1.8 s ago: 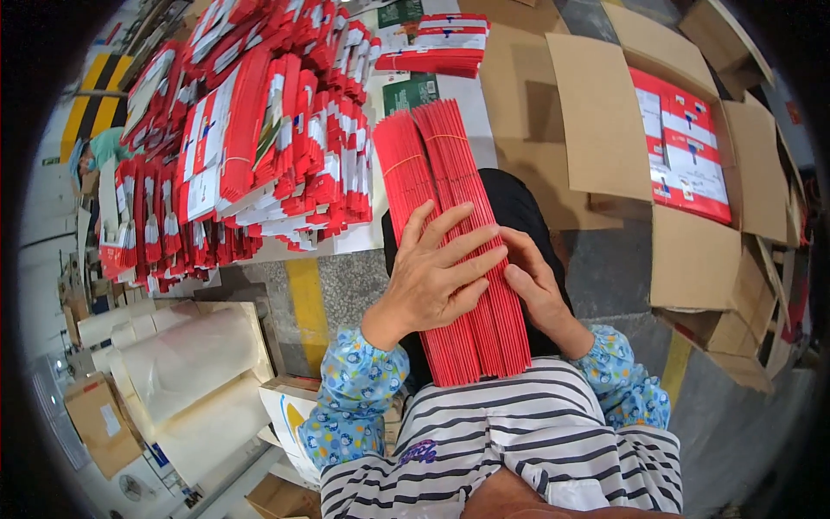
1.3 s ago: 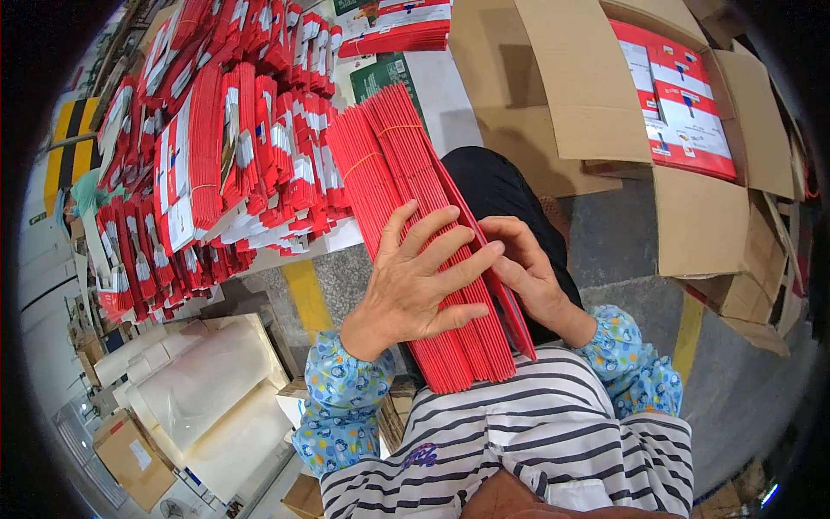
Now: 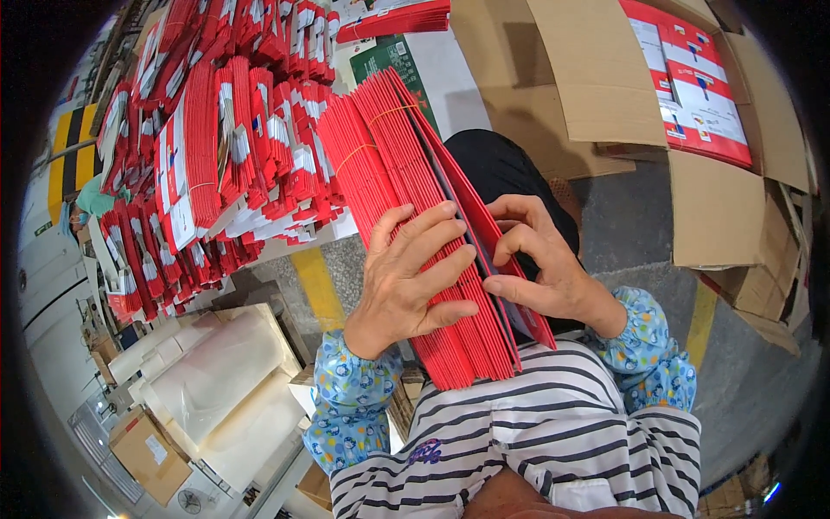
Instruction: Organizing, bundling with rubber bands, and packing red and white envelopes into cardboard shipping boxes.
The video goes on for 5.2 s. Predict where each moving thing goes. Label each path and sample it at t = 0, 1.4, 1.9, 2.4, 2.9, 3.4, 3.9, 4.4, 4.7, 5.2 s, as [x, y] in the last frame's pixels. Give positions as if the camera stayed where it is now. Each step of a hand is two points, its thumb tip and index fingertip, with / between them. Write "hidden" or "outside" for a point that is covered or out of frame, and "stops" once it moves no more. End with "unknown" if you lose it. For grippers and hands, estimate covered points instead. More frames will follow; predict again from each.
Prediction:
right hand: [494, 282]/[504, 264] [507, 268]/[504, 258] [490, 293]/[494, 259] [511, 274]/[500, 260] [498, 285]/[496, 257] [509, 274]/[497, 260] [510, 272]/[507, 259] [508, 272]/[508, 259] [504, 276]/[498, 260] [501, 279]/[504, 259]

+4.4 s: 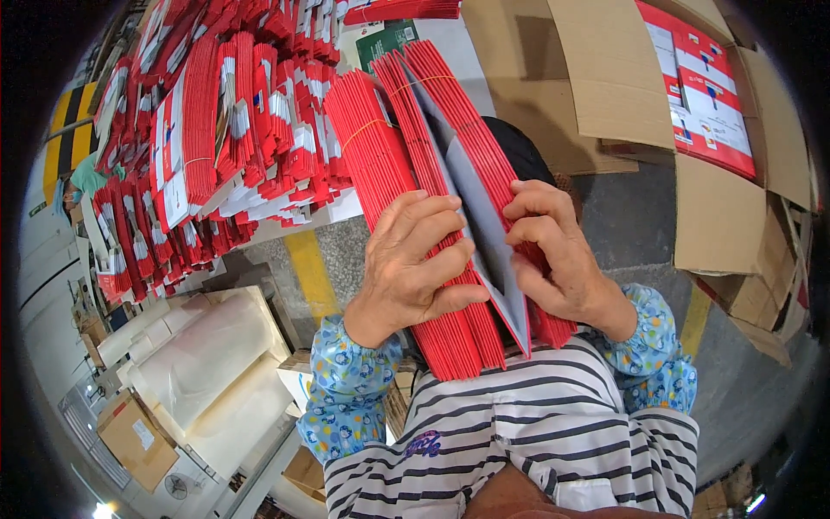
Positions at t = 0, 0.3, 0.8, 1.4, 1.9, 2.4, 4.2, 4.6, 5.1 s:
left hand: [489, 307]/[472, 244] [491, 306]/[473, 242] [491, 302]/[475, 246] [492, 298]/[485, 240] [491, 293]/[476, 238] [493, 295]/[481, 241] [481, 283]/[472, 244] [483, 287]/[479, 242] [476, 278]/[468, 244]
right hand: [513, 263]/[514, 248] [508, 267]/[504, 249] [505, 269]/[509, 249] [501, 277]/[516, 252] [521, 262]/[508, 246] [510, 269]/[515, 250] [505, 287]/[500, 270] [509, 286]/[507, 267] [505, 292]/[509, 263]

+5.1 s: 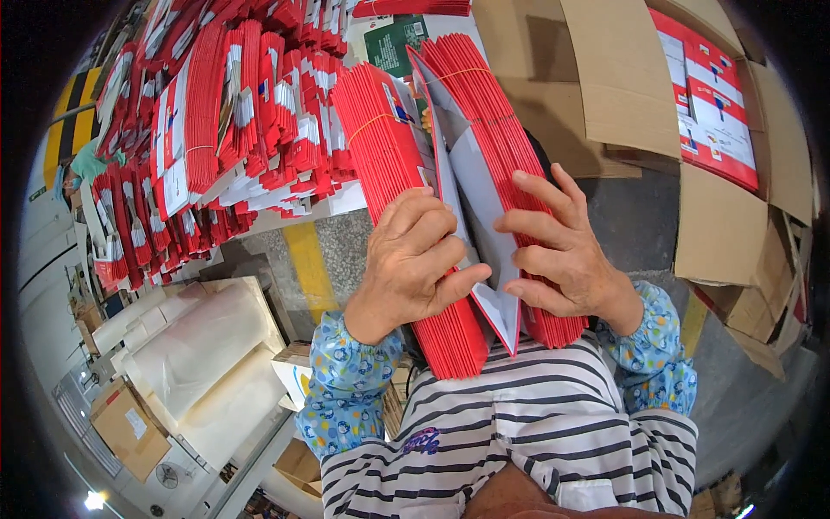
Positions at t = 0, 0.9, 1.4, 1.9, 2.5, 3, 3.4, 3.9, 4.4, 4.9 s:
stack of banded red and white flat cartons: [458, 205] [441, 210] stops
left hand: [478, 277]/[471, 243] [442, 235]/[366, 168] [439, 242]/[362, 168] [437, 239]/[400, 176] [434, 236]/[398, 176] [431, 231]/[398, 172] [419, 231]/[389, 180] [435, 232]/[396, 175] [428, 231]/[400, 176] [424, 232]/[396, 178]
right hand: [507, 293]/[512, 263] [481, 307]/[464, 278] [490, 305]/[500, 270] [475, 311]/[448, 273] [477, 308]/[471, 269] [471, 319]/[441, 274] [477, 305]/[480, 267] [471, 311]/[488, 271] [469, 317]/[441, 272] [471, 312]/[470, 267]

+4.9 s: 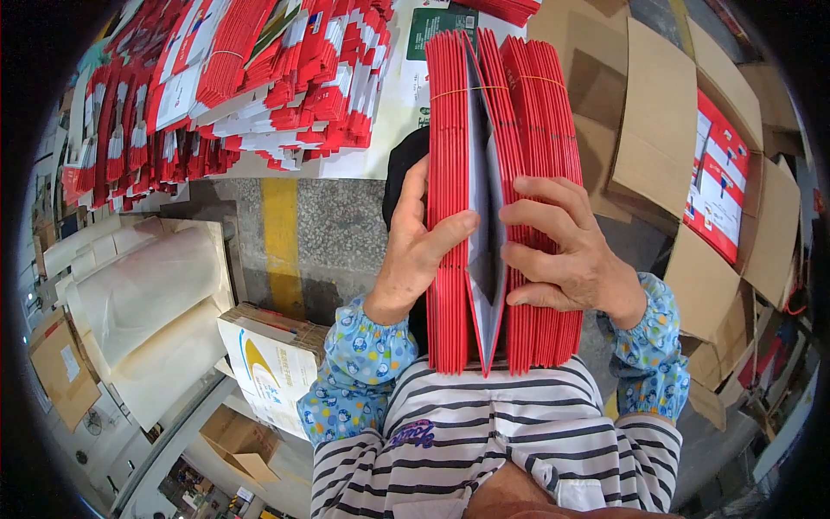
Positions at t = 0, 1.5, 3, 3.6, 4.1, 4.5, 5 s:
left hand: [477, 215]/[448, 153] [472, 206]/[452, 150] [474, 208]/[456, 154] [471, 201]/[463, 155] [461, 195]/[458, 155] [474, 201]/[465, 152] [479, 206]/[466, 153]
right hand: [505, 305]/[514, 261] [494, 315]/[478, 258] [490, 310]/[473, 253] [488, 310]/[473, 255] [492, 305]/[488, 257] [493, 302]/[485, 253] [496, 305]/[484, 251]

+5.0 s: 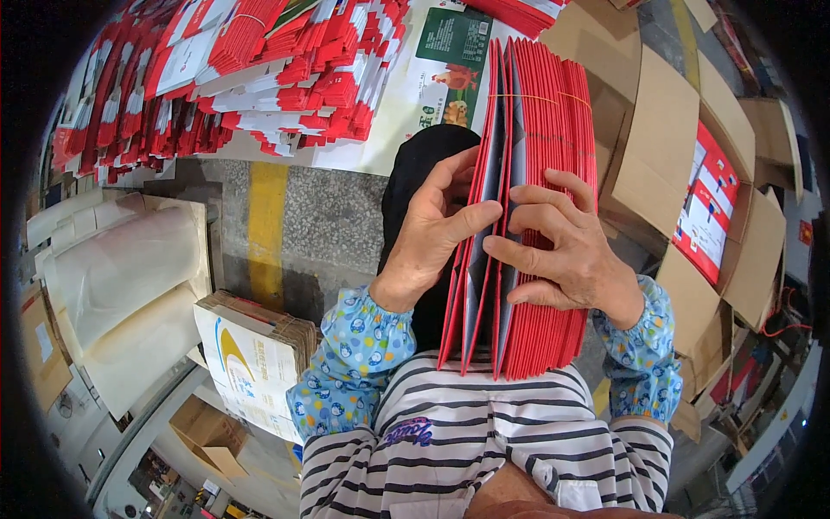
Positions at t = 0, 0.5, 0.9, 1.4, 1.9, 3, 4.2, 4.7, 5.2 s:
stack of banded red and white flat cartons: [527, 208] [528, 207] [526, 206] [529, 208] [524, 208] [489, 193] [485, 214] [469, 208] [480, 220]
right hand: [505, 304]/[497, 250] [509, 300]/[512, 251] [507, 299]/[517, 250] [505, 305]/[495, 249] [502, 300]/[503, 249] [541, 192]/[565, 173] [593, 215]/[609, 219] [570, 218]/[566, 204] [553, 221]/[561, 198]

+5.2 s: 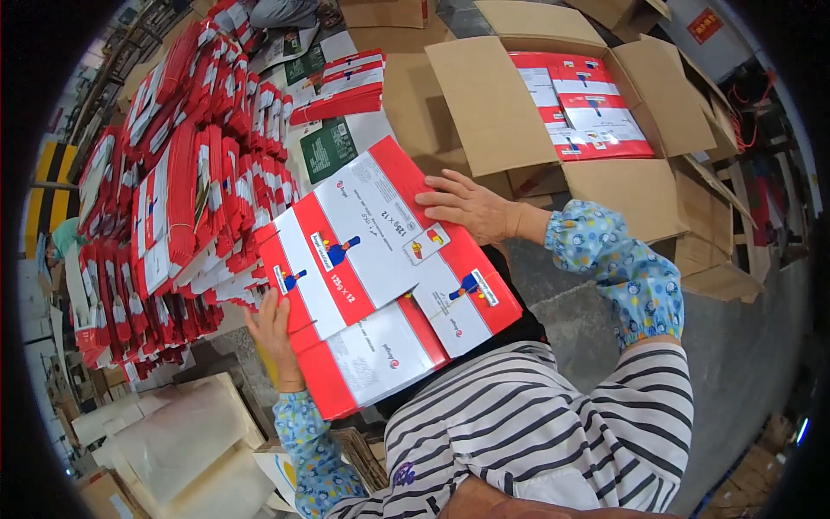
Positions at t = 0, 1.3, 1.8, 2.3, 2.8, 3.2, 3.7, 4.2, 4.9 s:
stack of banded red and white flat cartons: [383, 275] [459, 44] [587, 92] [568, 122] [563, 117] [570, 113] [579, 111] [586, 122] [568, 120]
left hand: [300, 315]/[282, 298] [378, 42]/[361, 32] [555, 67]/[550, 71] [539, 105]/[524, 112] [546, 102]/[518, 102] [553, 96]/[510, 89] [563, 121]/[547, 95] [349, 169]/[340, 155] [293, 239]/[283, 231]
right hand: [446, 236]/[427, 215] [626, 67]/[597, 59] [653, 78]/[644, 87] [617, 100]/[620, 114] [624, 100]/[621, 113] [594, 117]/[602, 117] [559, 145]/[567, 131] [614, 162]/[620, 141] [609, 175]/[614, 147]

